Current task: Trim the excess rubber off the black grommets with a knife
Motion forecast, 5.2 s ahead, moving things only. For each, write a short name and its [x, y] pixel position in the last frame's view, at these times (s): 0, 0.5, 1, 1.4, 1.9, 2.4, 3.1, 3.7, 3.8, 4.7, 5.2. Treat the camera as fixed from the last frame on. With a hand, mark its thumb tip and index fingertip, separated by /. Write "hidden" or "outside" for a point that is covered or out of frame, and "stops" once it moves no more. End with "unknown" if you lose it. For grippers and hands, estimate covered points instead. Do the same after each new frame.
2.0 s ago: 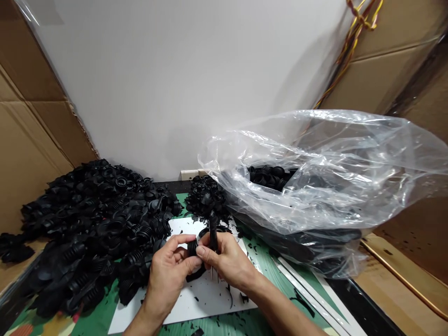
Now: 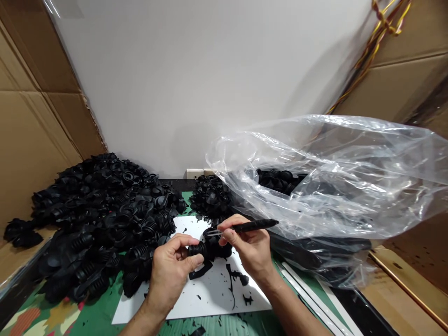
black-handled trimming tool: [245, 227] [227, 240] [231, 248] [238, 234] [229, 242] [242, 237] [210, 241] [216, 233] [214, 235] [219, 231] [217, 229]
black ribbed rubber grommet: [196, 250] [195, 251] [196, 252] [194, 250] [194, 251] [194, 252] [191, 245] [193, 240] [193, 241] [191, 243] [186, 242]
left hand: [201, 255]/[199, 245] [204, 254]/[199, 246] [203, 257]/[199, 249] [200, 255]/[198, 247] [204, 253]/[199, 248] [200, 259]/[199, 252] [186, 228]/[194, 246] [199, 244]/[193, 232] [200, 246]/[195, 234] [194, 243]/[189, 235] [188, 243]/[186, 236]
right hand: [224, 227]/[221, 230] [207, 246]/[204, 245] [213, 242]/[208, 247] [217, 238]/[213, 240] [209, 247]/[205, 248] [223, 230]/[217, 234] [201, 247]/[201, 251] [200, 243]/[205, 250] [199, 242]/[203, 250] [203, 240]/[209, 250] [202, 232]/[204, 240]

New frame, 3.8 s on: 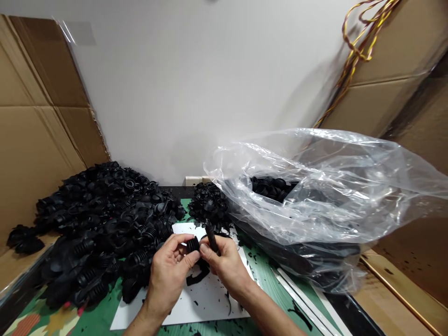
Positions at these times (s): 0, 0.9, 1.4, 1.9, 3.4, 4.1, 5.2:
black-handled trimming tool: [212, 240] [216, 236] [214, 234] [221, 237] [235, 227] [224, 236] [213, 236]
left hand: [199, 251]/[194, 239] [193, 247]/[189, 240] [188, 247]/[186, 241] [190, 255]/[190, 249] [193, 257]/[189, 249] [191, 251]/[182, 239] [194, 249]/[187, 240]
right hand: [198, 247]/[202, 255] [201, 243]/[207, 254] [200, 236]/[203, 245] [211, 240]/[203, 235] [228, 226]/[222, 244] [222, 224]/[214, 242] [198, 245]/[208, 253]

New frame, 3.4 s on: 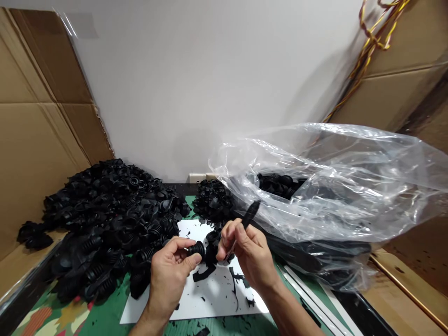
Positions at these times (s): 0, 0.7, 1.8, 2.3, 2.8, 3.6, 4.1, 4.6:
black-handled trimming tool: [243, 224] [232, 233] [220, 233] [219, 232] [250, 214] [277, 211] [282, 227] [229, 240]
black ribbed rubber grommet: [196, 250] [191, 244] [198, 245] [199, 244] [224, 219] hidden hidden hidden
left hand: [200, 254]/[195, 246] [197, 248]/[188, 236] [200, 246]/[194, 237] [201, 248]/[193, 234] [200, 244]/[197, 263] [207, 245]/[206, 249] [264, 280]/[253, 303] [202, 240]/[206, 235]
right hand: [236, 224]/[229, 241] [229, 222]/[221, 239] [205, 242]/[215, 250] [204, 243]/[212, 249] [237, 219]/[239, 226] [269, 192]/[253, 201] [275, 217]/[252, 225] [235, 248]/[228, 242]

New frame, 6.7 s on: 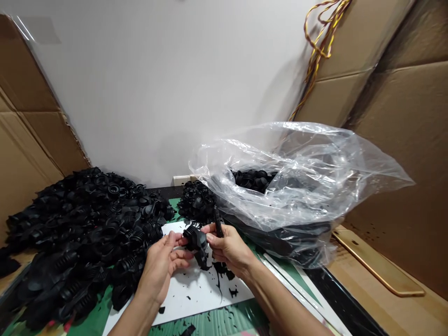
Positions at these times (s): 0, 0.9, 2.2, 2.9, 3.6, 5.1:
black-handled trimming tool: [218, 225] [218, 234] [202, 239] [193, 245] [223, 215] [208, 234]
black ribbed rubber grommet: [197, 242] [185, 241] [184, 235] [187, 254] [192, 246] [190, 252]
left hand: [187, 234]/[185, 239] [186, 244]/[186, 244] [188, 240]/[188, 240] [190, 260]/[195, 259] [195, 254]/[188, 242] [191, 241]/[188, 260]
right hand: [202, 237]/[204, 233] [201, 235]/[202, 234] [194, 244]/[194, 242] [196, 249]/[194, 255] [217, 219]/[215, 225] [195, 236]/[199, 247]

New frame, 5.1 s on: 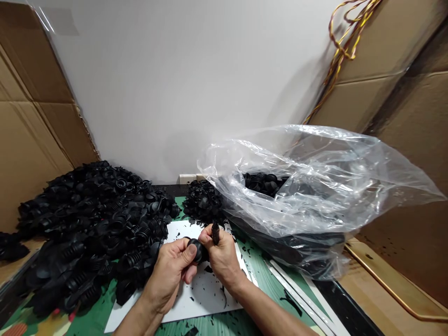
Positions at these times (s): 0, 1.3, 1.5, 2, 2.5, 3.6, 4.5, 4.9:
black ribbed rubber grommet: [197, 251] [194, 243] [195, 243] [193, 239] [190, 240] [192, 238] [194, 244] [196, 246]
left hand: [199, 240]/[194, 259] [199, 247]/[192, 240] [200, 251]/[195, 241] [192, 240]/[190, 226] [193, 242]/[192, 230] [192, 240]/[195, 232] [200, 245]/[193, 237] [201, 247]/[196, 239]

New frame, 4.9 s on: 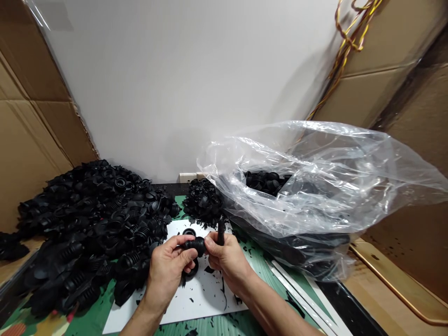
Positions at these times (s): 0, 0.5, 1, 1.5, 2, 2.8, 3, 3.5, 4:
black-handled trimming tool: [221, 236] [222, 234] [220, 236] [216, 237] [213, 250] [196, 270] [213, 246] [226, 234] [217, 239]
left hand: [199, 248]/[195, 240] [198, 247]/[195, 239] [197, 246]/[194, 241] [193, 249]/[193, 246] [189, 247]/[191, 246] [191, 252]/[197, 249] [192, 250]/[196, 249] [193, 244]/[187, 240] [197, 249]/[191, 230]
right hand: [202, 237]/[213, 248] [202, 236]/[213, 247] [199, 238]/[210, 248] [197, 240]/[207, 250] [204, 244]/[200, 250] [206, 250]/[201, 260] [215, 240]/[212, 244] [209, 233]/[216, 244] [200, 245]/[207, 251]

